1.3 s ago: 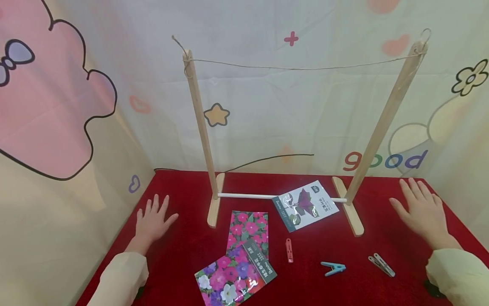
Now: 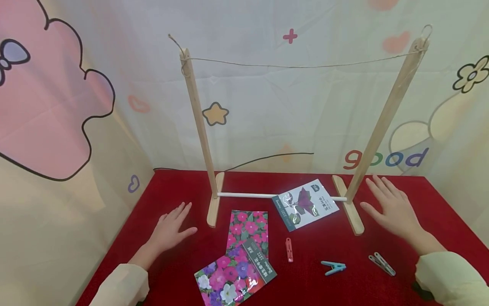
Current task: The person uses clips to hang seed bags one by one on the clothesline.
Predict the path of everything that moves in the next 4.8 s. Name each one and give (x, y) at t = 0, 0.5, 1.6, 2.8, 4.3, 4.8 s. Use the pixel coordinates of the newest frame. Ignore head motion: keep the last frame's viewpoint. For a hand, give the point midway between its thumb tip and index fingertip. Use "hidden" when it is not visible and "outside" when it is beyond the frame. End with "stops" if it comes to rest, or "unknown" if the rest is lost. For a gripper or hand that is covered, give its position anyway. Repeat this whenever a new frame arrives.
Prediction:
left hand: (200, 213) (208, 221) (218, 240) (222, 249) (232, 252) (236, 248)
right hand: (358, 190) (345, 194) (322, 217) (294, 232) (283, 238) (283, 238)

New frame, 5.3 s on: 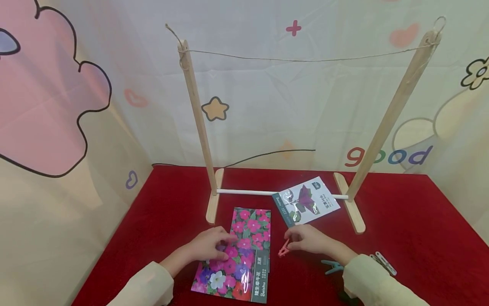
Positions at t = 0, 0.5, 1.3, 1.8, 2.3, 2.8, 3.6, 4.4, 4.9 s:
red clothespin: (285, 248) (286, 248) (286, 248) (286, 248) (286, 248) (286, 248) (284, 246) (286, 240) (287, 236)
left hand: (237, 242) (223, 253) (220, 245) (222, 241) (218, 244) (219, 247) (221, 244) (221, 236) (222, 230)
right hand: (285, 236) (290, 238) (292, 238) (291, 237) (289, 237) (290, 239) (288, 235) (287, 231) (287, 226)

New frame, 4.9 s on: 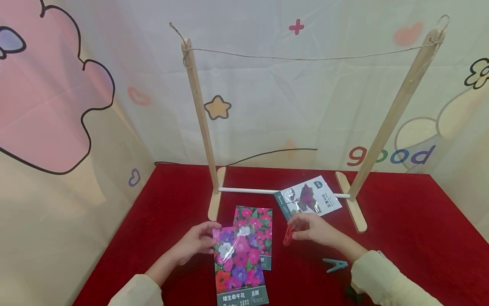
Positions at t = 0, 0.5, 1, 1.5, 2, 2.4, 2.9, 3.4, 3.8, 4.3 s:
multicolored petunia seed packet: (239, 265) (240, 258) (241, 250) (241, 242) (242, 232) (241, 222) (242, 211) (244, 197) (244, 187) (244, 176)
red clothespin: (289, 235) (289, 228) (290, 219) (289, 211) (288, 199) (290, 188) (294, 174) (294, 161) (295, 150) (293, 136)
left hand: (224, 228) (225, 220) (226, 211) (228, 204) (227, 195) (226, 186) (226, 176) (226, 164) (227, 155) (226, 143)
right hand: (288, 225) (288, 218) (289, 210) (288, 201) (289, 190) (291, 182) (295, 168) (296, 155) (296, 144) (295, 131)

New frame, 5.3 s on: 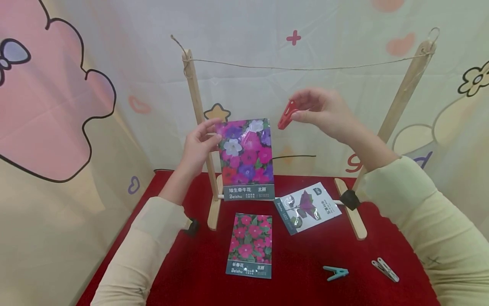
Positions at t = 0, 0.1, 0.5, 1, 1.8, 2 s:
multicolored petunia seed packet: (246, 160) (246, 157) (244, 148) (244, 139) (243, 128) (243, 127)
red clothespin: (287, 116) (286, 112) (281, 100) (277, 84) (273, 64) (271, 62)
left hand: (226, 128) (225, 126) (223, 117) (222, 107) (222, 96) (221, 94)
right hand: (290, 112) (289, 109) (285, 96) (282, 80) (278, 61) (278, 58)

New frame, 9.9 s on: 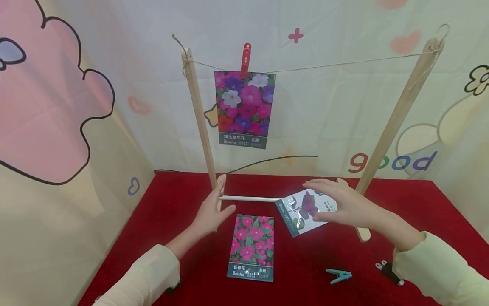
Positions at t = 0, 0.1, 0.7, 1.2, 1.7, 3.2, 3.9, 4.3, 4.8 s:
left hand: (235, 189) (235, 192) (239, 204) (241, 208) (245, 213) stops
right hand: (306, 199) (307, 202) (309, 215) (309, 226) (311, 234) (321, 258) (323, 262) (322, 261) (322, 255)

